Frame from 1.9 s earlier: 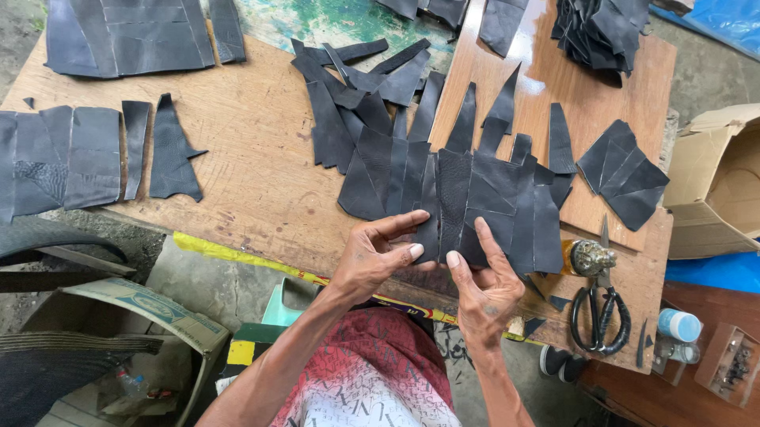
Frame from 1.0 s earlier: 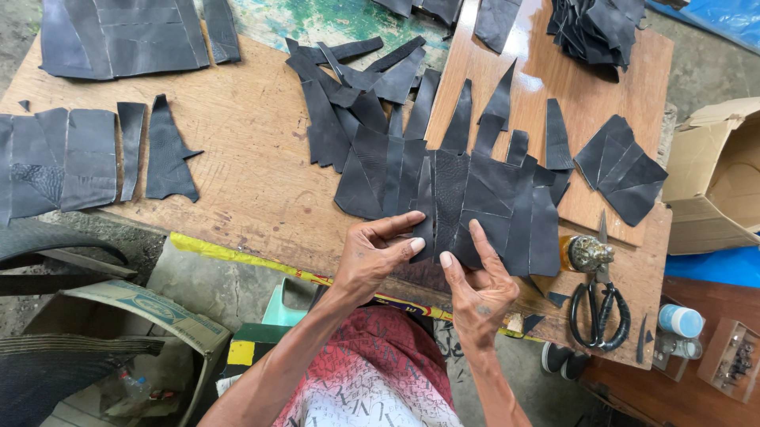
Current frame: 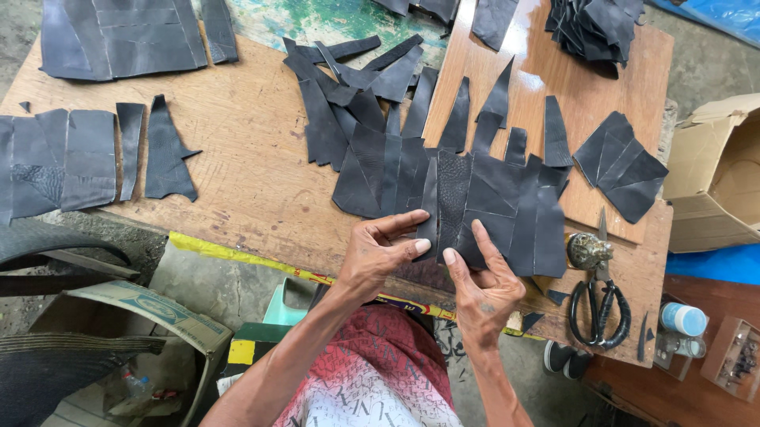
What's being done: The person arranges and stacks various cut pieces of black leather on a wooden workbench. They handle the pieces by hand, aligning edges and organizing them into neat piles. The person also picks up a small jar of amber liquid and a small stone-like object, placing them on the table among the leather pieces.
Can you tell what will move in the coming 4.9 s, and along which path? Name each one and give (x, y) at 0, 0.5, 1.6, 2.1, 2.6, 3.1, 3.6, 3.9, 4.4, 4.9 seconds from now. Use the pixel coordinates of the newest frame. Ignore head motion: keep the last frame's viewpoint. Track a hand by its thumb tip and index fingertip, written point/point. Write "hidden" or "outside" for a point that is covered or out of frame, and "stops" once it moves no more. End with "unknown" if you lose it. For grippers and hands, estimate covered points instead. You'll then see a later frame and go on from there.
black leather patchwork panel with pebbled section: (501, 213) (507, 216) (457, 236) (437, 255) (442, 259) (447, 271) (441, 271) (442, 271) (444, 265) (443, 260)
narrow black leather strip: (429, 208) (429, 207) (411, 211) (384, 235) (395, 241) (395, 247) (392, 248) (395, 247) (397, 240) (399, 231)
left hand: (424, 246)/(426, 215) (426, 249)/(427, 211) (415, 247)/(412, 198) (388, 266)/(383, 218) (394, 275)/(392, 232) (385, 264)/(390, 230) (386, 263)/(392, 229) (387, 261)/(395, 226) (395, 252)/(405, 216) (400, 240)/(400, 206)
right hand: (451, 251)/(478, 222) (444, 255)/(471, 226) (446, 314)/(489, 266) (442, 220)/(446, 206) (440, 226)/(449, 217) (423, 251)/(448, 231) (419, 245)/(448, 207) (422, 243)/(449, 205) (424, 232)/(453, 199) (431, 221)/(457, 188)

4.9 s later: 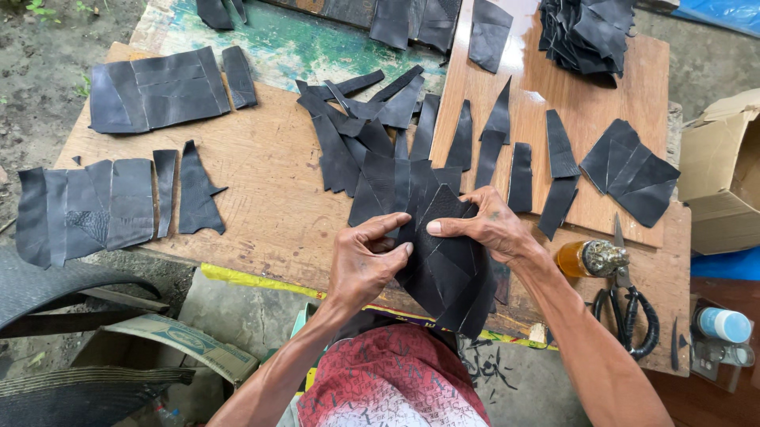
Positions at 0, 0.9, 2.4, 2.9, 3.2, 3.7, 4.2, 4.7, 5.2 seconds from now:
black leather patchwork panel with pebbled section: (454, 266) (466, 240) (452, 250) (437, 240) (438, 237) (438, 241) (446, 242) (437, 240) (434, 227)
narrow black leather strip: (407, 240) (423, 210) (402, 245) (396, 242) (393, 239) (394, 245) (398, 247) (391, 248) (387, 238)
left hand: (409, 248)/(406, 216) (419, 211)/(421, 193) (411, 213)/(411, 195) (409, 201)/(406, 188) (410, 197)/(407, 185) (416, 199)/(412, 187) (414, 194)/(407, 179) (410, 194)/(403, 182) (402, 195)/(391, 179)
right hand: (438, 229)/(464, 198) (440, 211)/(464, 185) (427, 218)/(437, 208) (428, 205)/(438, 209) (428, 204)/(439, 208) (432, 204)/(441, 209) (435, 202)/(435, 203) (428, 199)/(430, 200) (411, 187)/(415, 186)

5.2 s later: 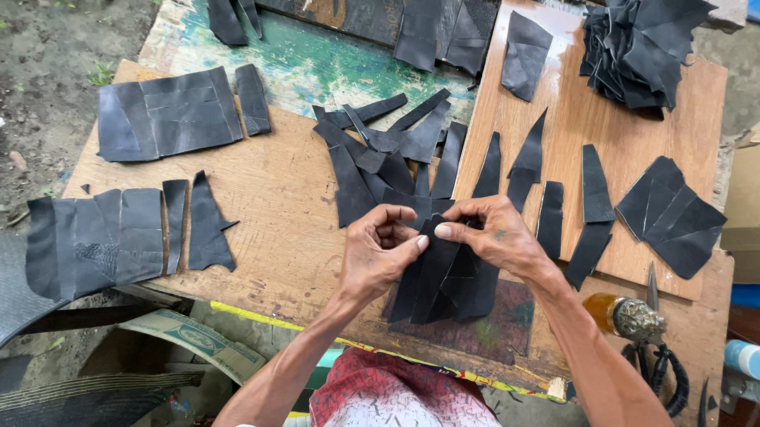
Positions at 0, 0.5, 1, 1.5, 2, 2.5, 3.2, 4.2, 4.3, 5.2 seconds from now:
black leather patchwork panel with pebbled section: (456, 275) (415, 230) (411, 229) (417, 236) (363, 200) (368, 166) (463, 232) (490, 266) (500, 260) (524, 249)
narrow black leather strip: (406, 282) (350, 232) (349, 230) (356, 229) (304, 184) (289, 168) (386, 223) (401, 272) (412, 268) (449, 249)
tapered black leather strip: (252, 15) (252, 15) (252, 15) (252, 15) (252, 15) (252, 15) (252, 15) (252, 15) (252, 15) (295, 14)
left hand: (425, 240)/(414, 218) (332, 225)/(325, 200) (340, 241)/(345, 210) (369, 247)/(348, 208) (311, 196)/(310, 179) (307, 195)/(296, 165) (397, 234)/(398, 205) (397, 221)/(407, 222) (405, 215)/(415, 218) outside/(275, 4)
right hand: (435, 232)/(439, 228) (379, 232)/(372, 213) (373, 245)/(359, 220) (444, 293)/(467, 257) (444, 346)/(459, 286) (420, 279)/(425, 248) (528, 272)/(495, 252) (449, 264)/(452, 235) (442, 257)/(445, 230) (468, 285)/(468, 265)

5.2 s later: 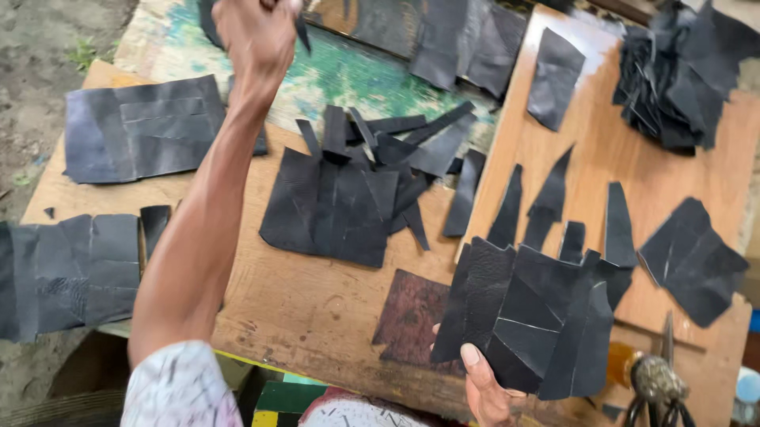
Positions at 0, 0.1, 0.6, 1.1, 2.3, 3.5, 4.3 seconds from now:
black leather patchwork panel with pebbled section: (534, 318) (533, 338) (570, 347) (590, 348) (594, 347) (592, 361) (596, 358)
narrow black leather strip: (452, 306) (458, 324) (491, 322) (506, 324) (515, 327) (518, 344) (517, 339)
tapered black leather strip: (297, 24) (317, 57) (469, 339) (498, 359) (485, 353) (509, 371) (509, 368)
left hand: outside/(270, 2) (322, 93)/(296, 52) (458, 379)/(466, 321) (475, 402)/(487, 335) (486, 405)/(482, 328) (488, 420)/(502, 351) (492, 420)/(502, 344)
right hand: (472, 351)/(472, 325) (476, 376)/(469, 351) (500, 380)/(497, 363) (513, 381)/(513, 369) (525, 386)/(525, 378) (529, 400)/(549, 371) (528, 396)/(550, 367)

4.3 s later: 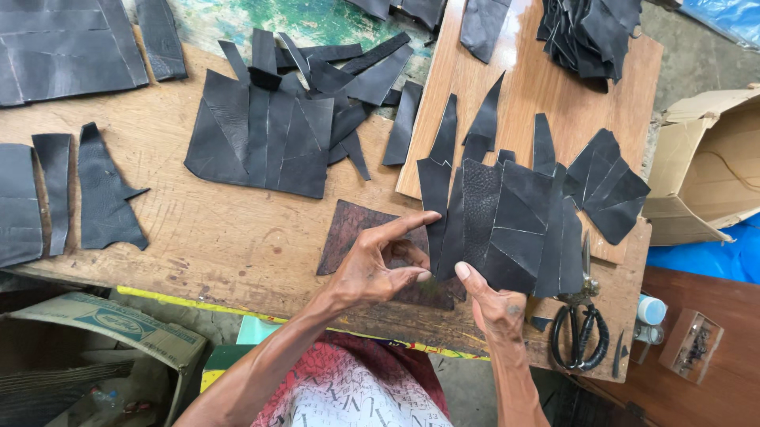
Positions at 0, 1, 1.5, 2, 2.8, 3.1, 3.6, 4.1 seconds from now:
black leather patchwork panel with pebbled section: (517, 229) (518, 232) (518, 235) (517, 238) (503, 241) (501, 245) (503, 250) (465, 267)
narrow black leather strip: (451, 225) (452, 227) (449, 228) (447, 227) (439, 229) (437, 233) (434, 234) (407, 244)
tapered black leather strip: (435, 206) (432, 208) (432, 208) (425, 207) (423, 212) (420, 218) (417, 217) (399, 225)
left hand: (427, 279)/(434, 214) (426, 278)/(431, 214) (425, 278)/(432, 213) (422, 271)/(426, 210) (420, 262)/(423, 217) (418, 263)/(424, 221) (416, 253)/(419, 221) (400, 256)/(403, 227)
right hand: (462, 273)/(480, 246) (462, 272)/(480, 242) (454, 280)/(458, 268) (452, 283)/(447, 265) (456, 285)/(436, 266) (437, 285)/(434, 270) (425, 284)/(443, 270) (388, 301)/(392, 285)

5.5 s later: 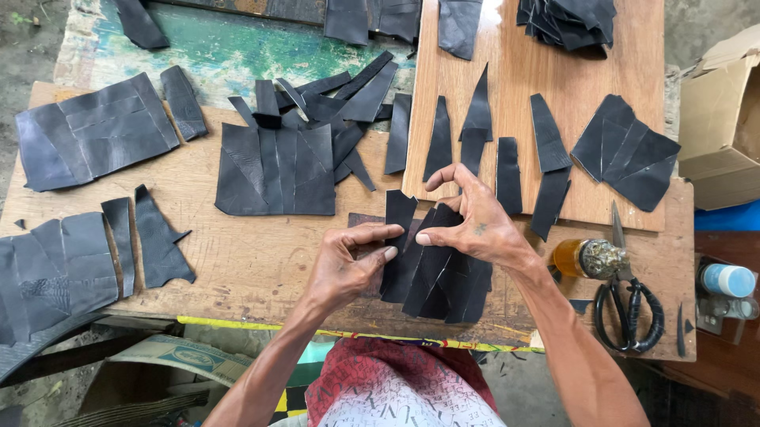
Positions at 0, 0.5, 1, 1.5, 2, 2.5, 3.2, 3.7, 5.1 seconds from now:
tapered black leather strip: (398, 240) (398, 246) (395, 254) (391, 253) (395, 257) (394, 258) (391, 265) stops
left hand: (394, 253)/(402, 230) (395, 260)/(400, 235) (396, 258)/(397, 231) (394, 257)/(393, 231) (393, 262)/(398, 229) (394, 255)/(396, 227) (393, 247)/(391, 222) (392, 248)/(394, 224) (399, 230)/(392, 223)
right hand: (418, 240)/(430, 190) (415, 243)/(425, 194) (413, 249)/(419, 202) (412, 247)/(421, 202) (411, 248)/(419, 204) (408, 249)/(416, 205) (411, 244)/(414, 204) (411, 248)/(415, 204) (411, 244)/(417, 195)

